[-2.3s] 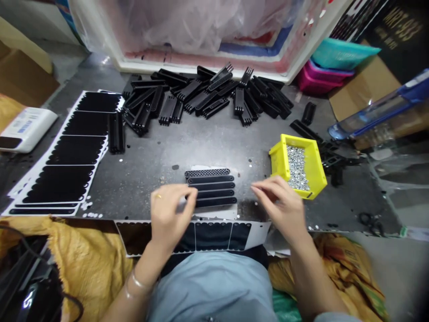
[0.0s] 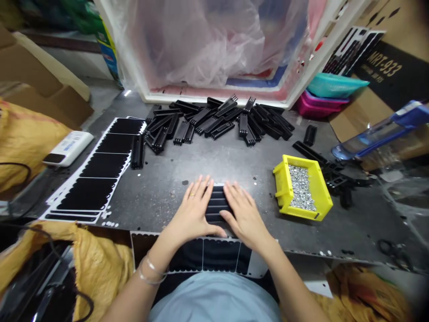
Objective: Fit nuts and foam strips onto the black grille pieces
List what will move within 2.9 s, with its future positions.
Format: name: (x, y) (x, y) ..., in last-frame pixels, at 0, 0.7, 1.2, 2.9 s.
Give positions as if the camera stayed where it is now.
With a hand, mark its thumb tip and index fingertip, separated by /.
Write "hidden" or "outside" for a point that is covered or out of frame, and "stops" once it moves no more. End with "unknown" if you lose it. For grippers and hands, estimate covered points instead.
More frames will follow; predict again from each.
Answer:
batch of black grille pieces: (217, 205) (69, 283) hidden hidden
left hand: (225, 231)/(214, 181) (84, 306)/(18, 300) unknown
right hand: (226, 209)/(226, 184) (237, 207)/(234, 194) (184, 183)/(180, 177) (137, 140)/(148, 133)

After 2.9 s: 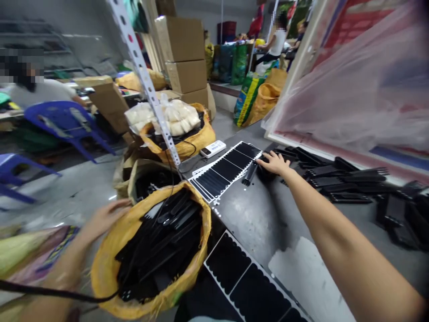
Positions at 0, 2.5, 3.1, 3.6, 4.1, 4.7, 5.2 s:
black grille piece: hidden hidden (320, 233) (352, 276) (356, 296) (349, 288) (355, 306)
black grille piece: hidden (311, 212) (334, 287) (340, 306) (329, 300) (332, 296) (342, 308)
pair of black grille pieces: hidden hidden hidden hidden hidden (325, 236) (337, 272)
left hand: (145, 198)/(142, 197) (263, 268)/(269, 253) (290, 226)/(287, 215) (296, 258)/(316, 250) (304, 290)/(333, 282) (300, 284)/(320, 255) (301, 280)/(307, 231)
right hand: (256, 158)/(263, 156) (307, 215)/(305, 216) (374, 318)/(348, 297) outside/(355, 316) (353, 270)/(339, 279) (323, 248)/(311, 225) (329, 264)/(317, 249)

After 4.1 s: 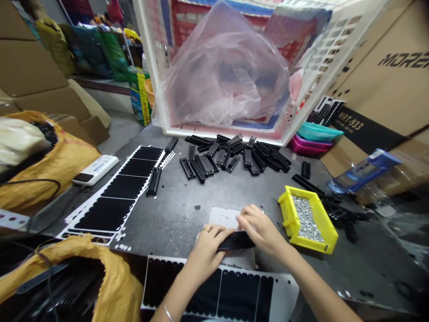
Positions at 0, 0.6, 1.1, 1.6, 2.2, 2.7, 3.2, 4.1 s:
black grille piece: (235, 238) (230, 237) (234, 247) (239, 244) (239, 244) (233, 237) (230, 235) (223, 231)
black grille piece: (237, 245) (233, 244) (235, 251) (241, 255) (241, 255) (236, 245) (231, 243) (224, 239)
pair of black grille pieces: hidden (219, 204) (227, 228) (261, 251) (242, 258) (240, 250) (237, 251) (232, 252)
black grille piece: hidden hidden hidden hidden hidden hidden (170, 180) (243, 217)
left hand: (225, 252)/(235, 231) (223, 250)/(223, 218) (223, 245)/(211, 207) (226, 258)/(217, 213) (231, 257)/(229, 231) (239, 261)/(230, 219) (241, 261)/(230, 216) (231, 197)/(231, 194)
right hand: (236, 216)/(235, 227) (227, 210)/(216, 199) (229, 221)/(222, 215) (264, 246)/(254, 227) (254, 265)/(252, 251) (211, 204)/(202, 195) (171, 200)/(170, 195) (250, 218)/(240, 215)

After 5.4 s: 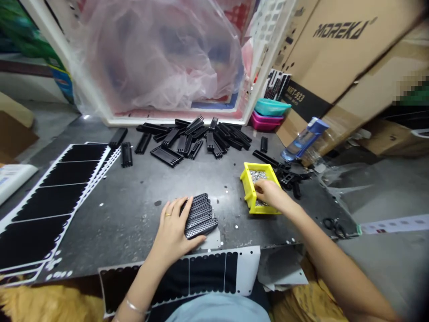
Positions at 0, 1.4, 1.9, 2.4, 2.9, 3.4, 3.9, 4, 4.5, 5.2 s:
black grille piece: (197, 199) hidden hidden (184, 209) (188, 202) stops
black grille piece: (198, 207) hidden hidden (186, 218) (189, 208) stops
pair of black grille pieces: (200, 217) hidden hidden (189, 230) (191, 217) stops
handful of silver nuts: (257, 185) hidden hidden (188, 218) stops

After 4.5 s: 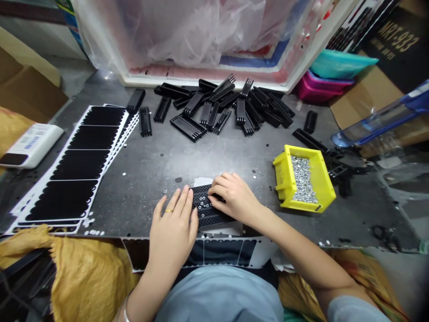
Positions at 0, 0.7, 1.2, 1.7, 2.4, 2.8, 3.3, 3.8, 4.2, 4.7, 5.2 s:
left hand: (195, 210)/(196, 191) (183, 213)/(198, 190) (197, 208)/(207, 197) (191, 211)/(200, 201) (193, 216)/(200, 200) (191, 214)/(198, 200) (195, 214)/(199, 199) (199, 213)/(201, 200) (189, 212)/(198, 202) (194, 206)/(201, 203) (195, 211)/(198, 211)
right hand: (213, 195)/(213, 196) (233, 205)/(232, 195) (232, 200)/(230, 197) (240, 211)/(235, 203) (234, 200)/(229, 191) (226, 197)/(220, 192) (223, 204)/(223, 204) (242, 220)/(240, 210) (242, 230)/(242, 212) (216, 217)/(214, 218) (235, 218)/(230, 217)

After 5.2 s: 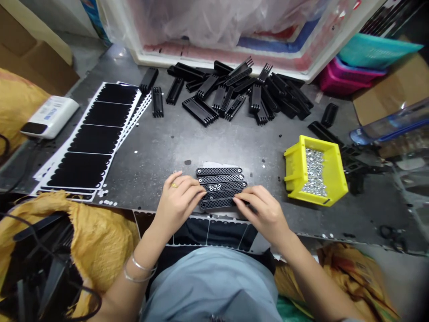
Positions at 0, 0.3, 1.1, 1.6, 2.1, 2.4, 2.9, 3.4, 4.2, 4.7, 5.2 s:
left hand: (202, 191)/(205, 191) (200, 195)/(207, 192) (208, 207)/(208, 191) (209, 206)/(206, 192) (209, 207)/(206, 192) (208, 207)/(206, 193) (208, 207)/(205, 192) (209, 208)/(215, 198) (202, 209)/(211, 197) (211, 214)/(209, 188) (300, 236)/(293, 197)
right hand: (241, 201)/(236, 199) (253, 207)/(247, 201) (252, 210)/(246, 202) (248, 212)/(247, 201) (253, 212)/(248, 201) (248, 209)/(246, 203) (251, 209)/(246, 202) (229, 189)/(222, 186) (210, 221)/(203, 212) (241, 196)/(233, 185) unknown

